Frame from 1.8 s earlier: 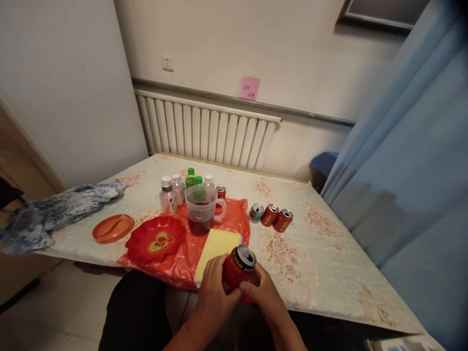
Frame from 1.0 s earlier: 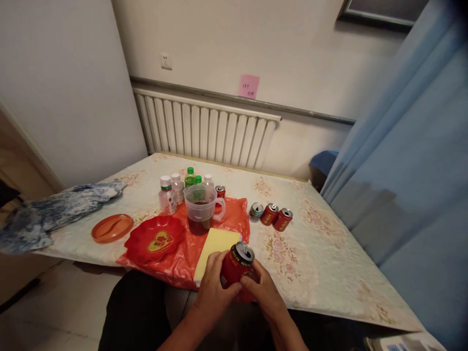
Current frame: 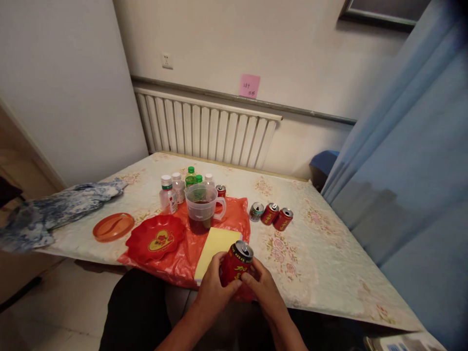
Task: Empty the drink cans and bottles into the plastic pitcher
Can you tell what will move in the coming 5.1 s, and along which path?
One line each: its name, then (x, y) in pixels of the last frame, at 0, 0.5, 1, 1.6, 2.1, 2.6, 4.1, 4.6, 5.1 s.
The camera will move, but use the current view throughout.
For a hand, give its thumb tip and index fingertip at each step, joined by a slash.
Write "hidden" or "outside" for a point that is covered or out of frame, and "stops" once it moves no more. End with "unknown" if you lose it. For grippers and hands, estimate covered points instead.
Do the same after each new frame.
red can with black rim: (236, 263) (235, 264) (236, 266) (236, 267) (237, 268) (224, 264) (162, 209) stops
clear plastic pitcher: (202, 209) (202, 209) (202, 209) (202, 209) (202, 209) (202, 209) (192, 210) stops
left hand: (236, 280)/(228, 254) (236, 280)/(230, 255) (237, 283)/(235, 256) (240, 285)/(237, 257) (240, 289)/(234, 252) (216, 287)/(230, 246) (165, 217)/(160, 201) (164, 219)/(162, 203) (164, 221)/(163, 203)
right hand: (241, 273)/(239, 252) (239, 274)/(238, 253) (239, 276)/(239, 253) (239, 276)/(239, 254) (238, 282)/(241, 252) (227, 276)/(227, 244) (208, 198)/(212, 211) (204, 185)/(212, 198) (198, 184)/(210, 196)

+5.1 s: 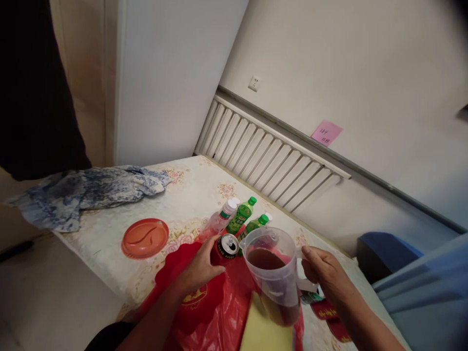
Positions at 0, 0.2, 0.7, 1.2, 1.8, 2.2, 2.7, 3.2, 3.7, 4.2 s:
right hand: (302, 246)/(313, 271) (298, 245)/(310, 269) (292, 243)/(308, 264) (290, 241)/(307, 261) stops

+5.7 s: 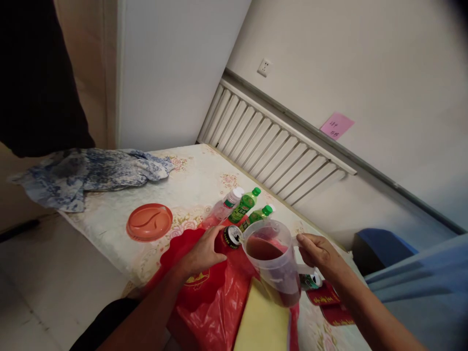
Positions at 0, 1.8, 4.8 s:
red can with black rim: (229, 240) (251, 300) (366, 324)
clear plastic pitcher: (272, 260) (269, 246) (269, 246)
left hand: (221, 254)/(229, 226) (247, 322)/(241, 269) unknown
right hand: (295, 234)/(310, 255) (310, 290)/(301, 279) (354, 329)/(361, 320)

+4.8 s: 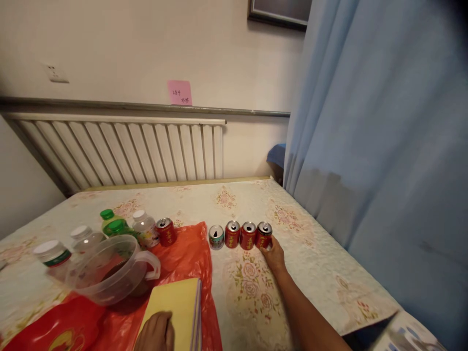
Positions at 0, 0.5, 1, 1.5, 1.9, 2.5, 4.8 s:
right hand: (261, 246)/(266, 234) (261, 246)/(266, 234) (261, 246)/(267, 234) (262, 247)/(267, 233) (261, 248)/(267, 235) (266, 262)/(272, 254) (154, 239)/(161, 227)

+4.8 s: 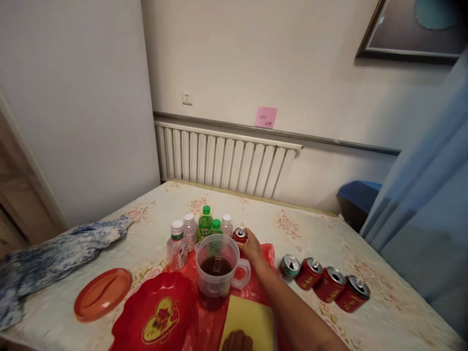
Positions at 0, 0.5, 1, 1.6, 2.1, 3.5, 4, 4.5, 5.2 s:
red can with yellow lettering: (239, 240) (259, 251) (288, 329) outside outside outside outside outside outside
right hand: (237, 241)/(241, 232) (257, 251)/(264, 241) (303, 335)/(304, 306) outside outside outside outside outside outside

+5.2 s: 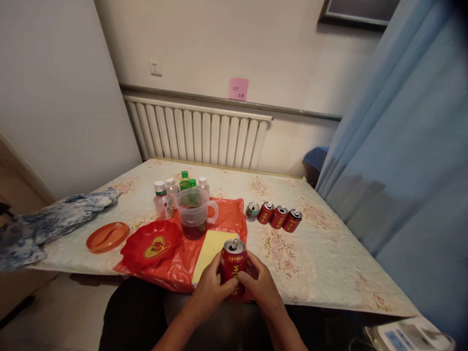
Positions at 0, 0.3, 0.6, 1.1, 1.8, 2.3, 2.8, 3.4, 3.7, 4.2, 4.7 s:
red can with yellow lettering: (234, 265) (233, 265) (232, 265) (229, 265) (227, 266) stops
left hand: (238, 276)/(235, 250) (243, 286)/(236, 253) (239, 281)/(233, 254) (232, 275)/(233, 252) (229, 269)/(232, 255) (228, 268)/(230, 255) (228, 270)/(228, 255) (226, 270)/(229, 255) (227, 272)/(228, 254) (226, 271)/(229, 258) (226, 273)/(229, 259)
right hand: (236, 274)/(237, 248) (234, 275)/(239, 249) (234, 273)/(237, 250) (237, 273)/(237, 251) (234, 277)/(237, 253) (231, 279)/(234, 255) (230, 285)/(232, 257) (230, 286)/(232, 258) stops

